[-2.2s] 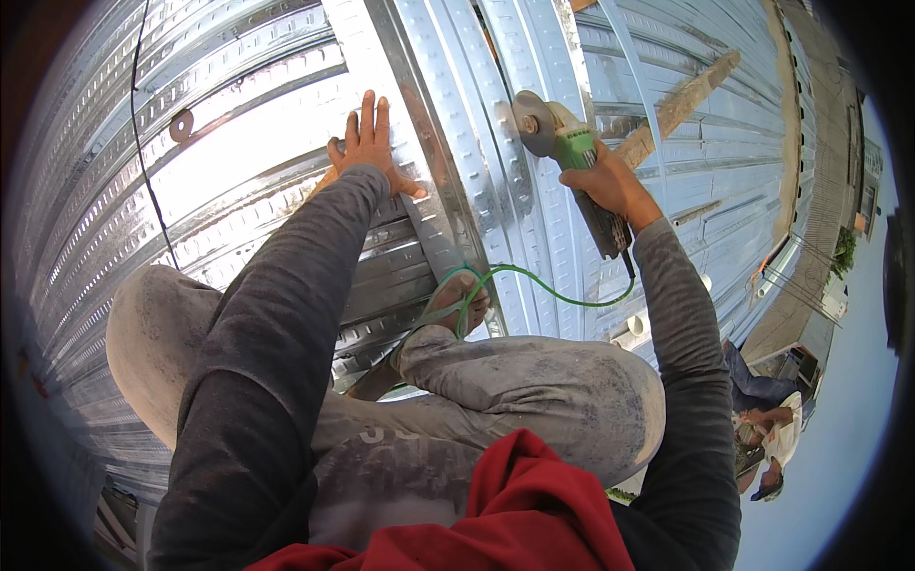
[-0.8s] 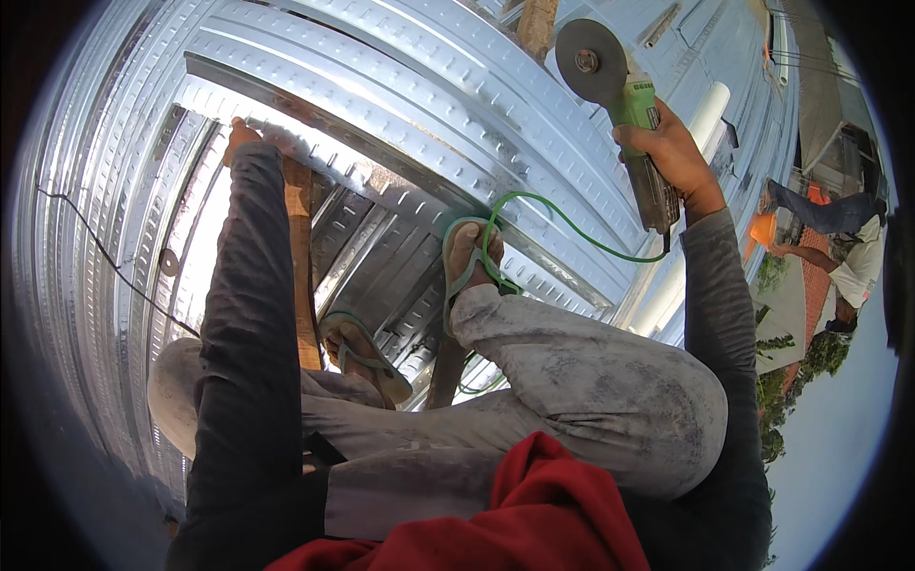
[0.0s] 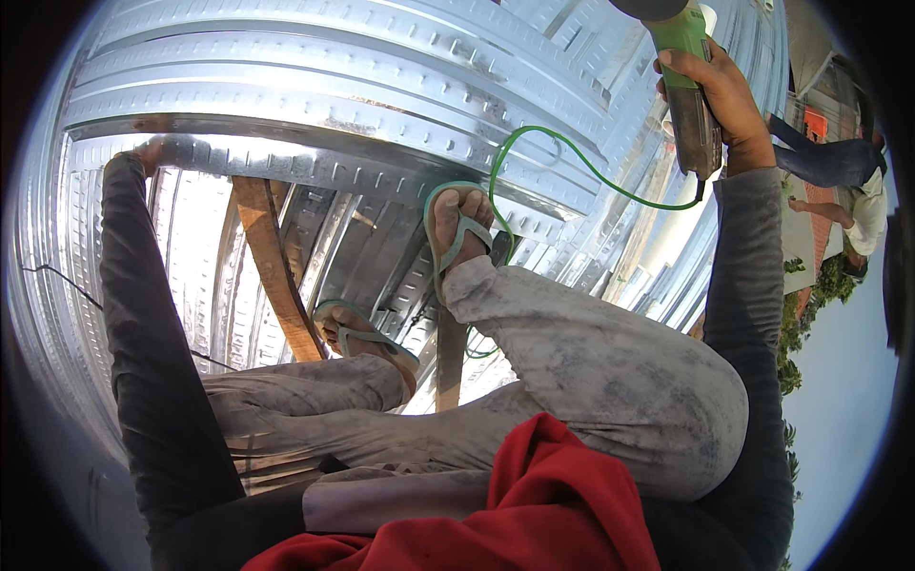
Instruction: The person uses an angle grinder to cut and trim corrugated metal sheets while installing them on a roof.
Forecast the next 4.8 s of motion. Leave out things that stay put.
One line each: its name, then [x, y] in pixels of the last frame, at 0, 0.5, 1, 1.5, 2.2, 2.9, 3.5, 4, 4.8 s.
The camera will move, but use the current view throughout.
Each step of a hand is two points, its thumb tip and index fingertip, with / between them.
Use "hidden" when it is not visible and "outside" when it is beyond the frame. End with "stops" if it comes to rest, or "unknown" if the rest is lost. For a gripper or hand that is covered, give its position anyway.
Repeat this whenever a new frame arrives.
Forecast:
green angle grinder: [683, 57] outside outside outside outside outside outside outside outside
corrugated metal sheet: [343, 93] [289, 65] stops
left hand: [115, 132]/[118, 165] [274, 139]/[195, 141] [310, 161]/[224, 140] [316, 160]/[226, 137] unknown
right hand: [669, 58]/[664, 46] outside outside outside outside outside outside outside outside

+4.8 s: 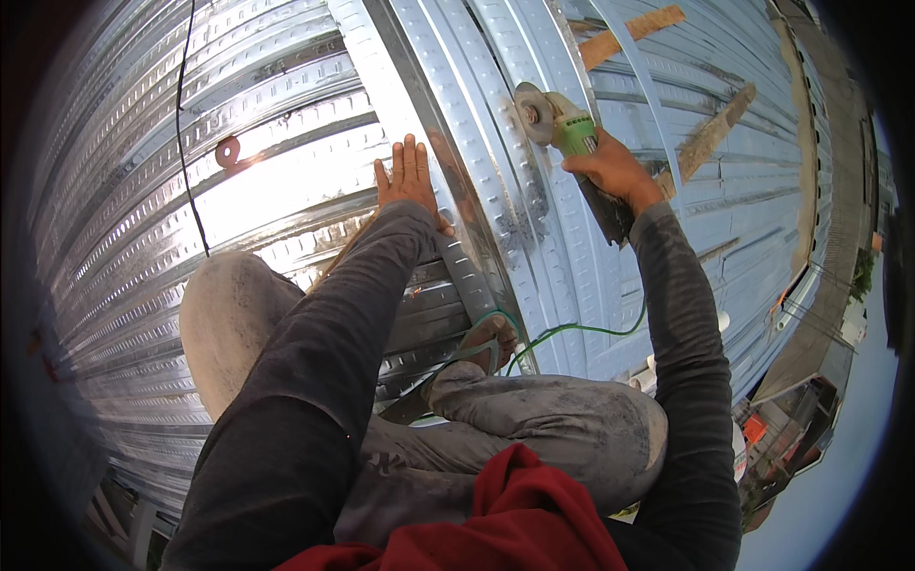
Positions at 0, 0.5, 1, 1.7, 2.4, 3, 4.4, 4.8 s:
green angle grinder: [578, 144] [581, 155] [587, 168] [586, 176] [591, 190] [594, 202] [598, 228] [600, 235]
right hand: [569, 163]/[582, 141] [572, 175]/[587, 152] [577, 188]/[587, 165] [578, 198]/[589, 175] [583, 214]/[595, 191] [587, 223]/[598, 203] [594, 249]/[605, 224] [596, 256]/[608, 233]

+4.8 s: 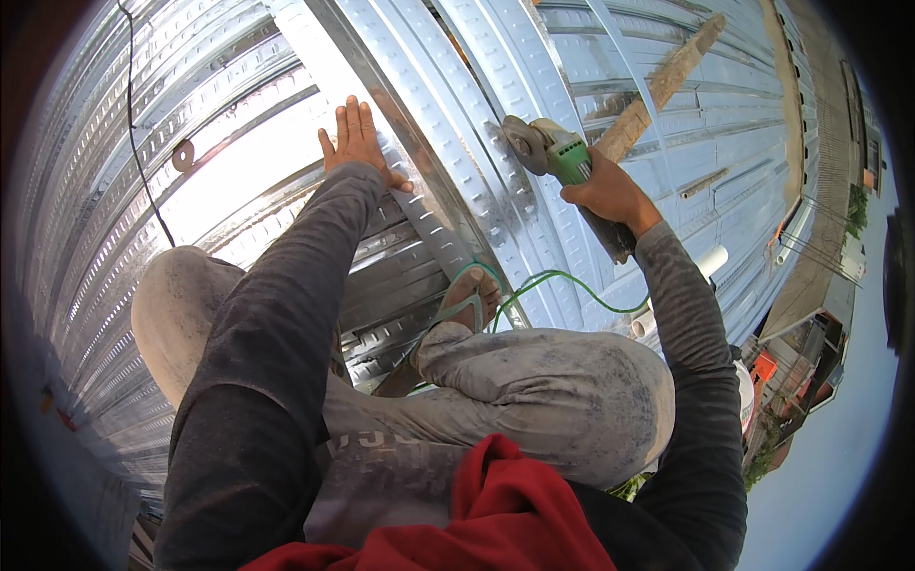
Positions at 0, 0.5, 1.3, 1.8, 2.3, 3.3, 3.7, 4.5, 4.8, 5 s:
green angle grinder: [572, 168] [576, 176] [580, 197] [638, 360] [578, 475] [645, 355] [617, 197] [547, 105] stops
corrugated metal sheet: [448, 111] [448, 111] [448, 111] [495, 154] [484, 161] [480, 113] [432, 78] stops
right hand: [570, 191]/[581, 166] [574, 201]/[585, 176] [584, 223]/[595, 192] [624, 364]/[634, 351] [573, 471]/[576, 467] [634, 356]/[644, 341] [609, 216]/[620, 193] [545, 129]/[556, 105] stops

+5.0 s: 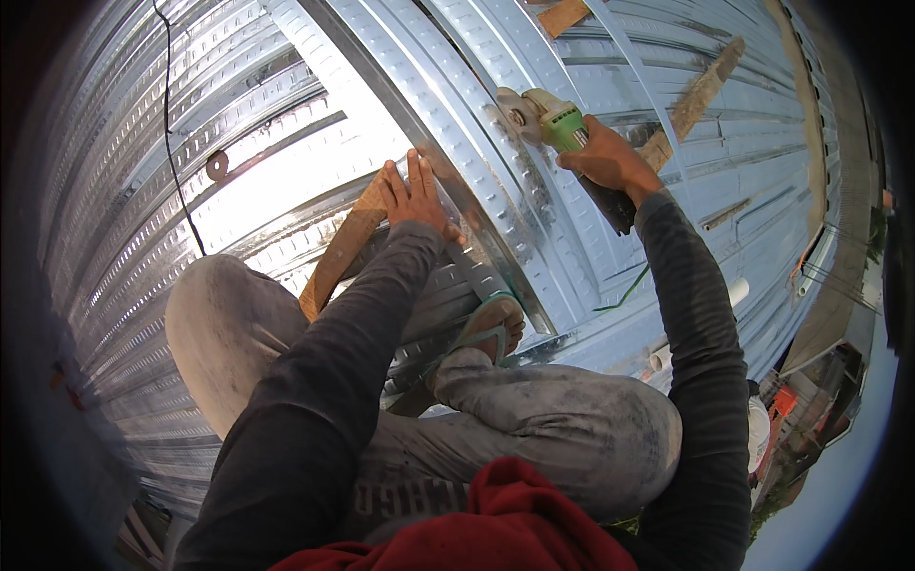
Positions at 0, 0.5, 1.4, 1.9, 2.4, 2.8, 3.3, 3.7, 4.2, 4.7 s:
green angle grinder: [566, 136] [570, 142] [579, 159] [582, 167] [587, 179] [591, 186] [596, 196] [595, 198] [601, 210] [604, 217]
right hand: [565, 162]/[580, 135] [568, 167]/[583, 139] [578, 184]/[592, 158] [581, 193]/[599, 165] [587, 202]/[602, 171] [591, 209]/[605, 181] [595, 219]/[610, 193] [596, 223]/[610, 197] [603, 233]/[615, 207] [605, 241]/[619, 211]

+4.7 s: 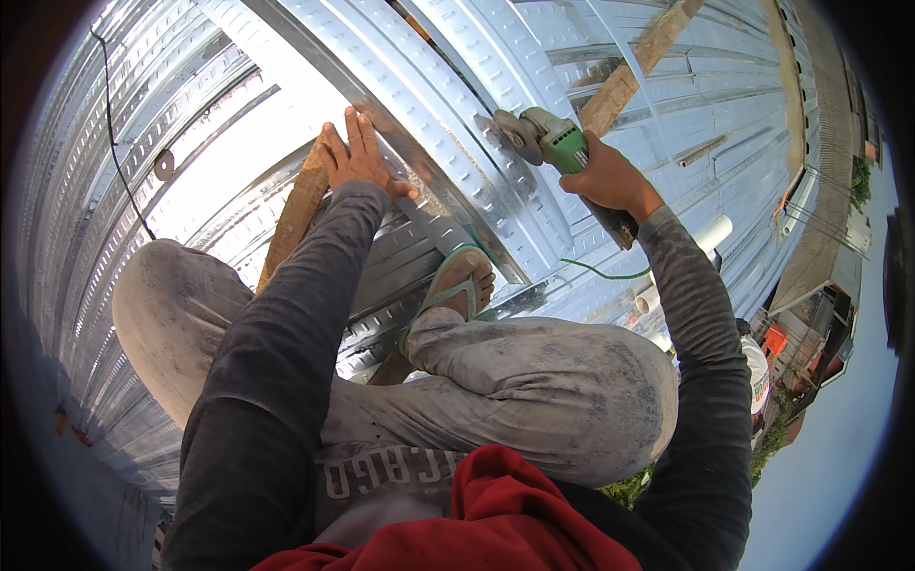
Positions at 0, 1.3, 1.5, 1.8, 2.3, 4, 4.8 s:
green angle grinder: [568, 154] [577, 178] [582, 183] [586, 189] [589, 194] [603, 222] [637, 267]
right hand: [571, 179]/[583, 147] [583, 203]/[593, 171] [586, 207]/[597, 173] [590, 214]/[602, 179] [593, 221]/[604, 187] [602, 247]/[614, 217] [632, 286]/[641, 261]

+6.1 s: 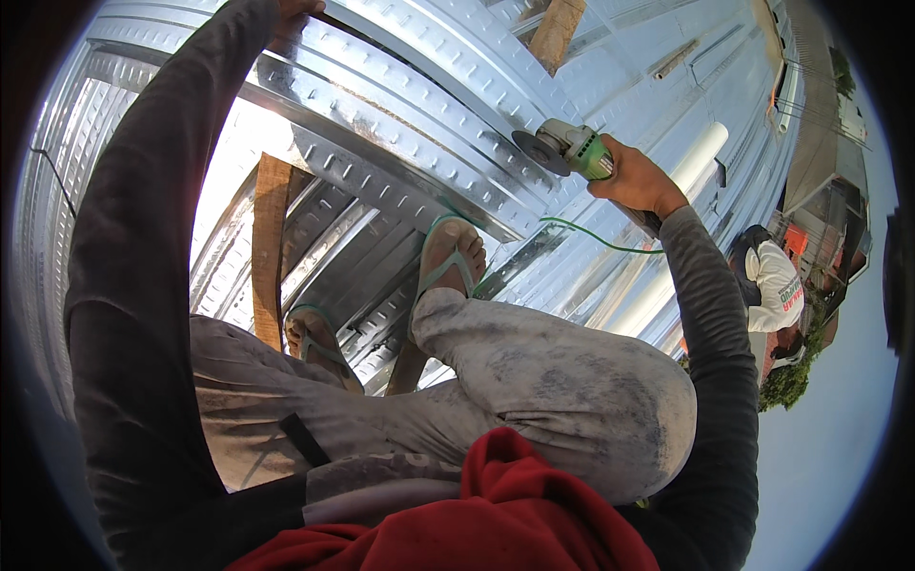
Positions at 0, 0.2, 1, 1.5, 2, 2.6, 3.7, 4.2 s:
green angle grinder: [590, 160] [591, 156] [588, 156] [581, 155] [591, 165] [595, 169] [602, 178] [607, 183]
left hand: [293, 33]/[278, 15] [285, 41]/[281, 17] [287, 42]/[295, 13] [291, 42]/[295, 14] [294, 36]/[294, 8] [322, 25]/[304, 7] [318, 16]/[294, 3] [319, 15]/[292, 5]
right hand: [597, 186]/[595, 152] [596, 184]/[593, 150] [598, 185]/[592, 147] [592, 183]/[589, 145] [601, 191]/[598, 155] [605, 196]/[605, 163] [611, 203]/[613, 176] [617, 210]/[616, 178]

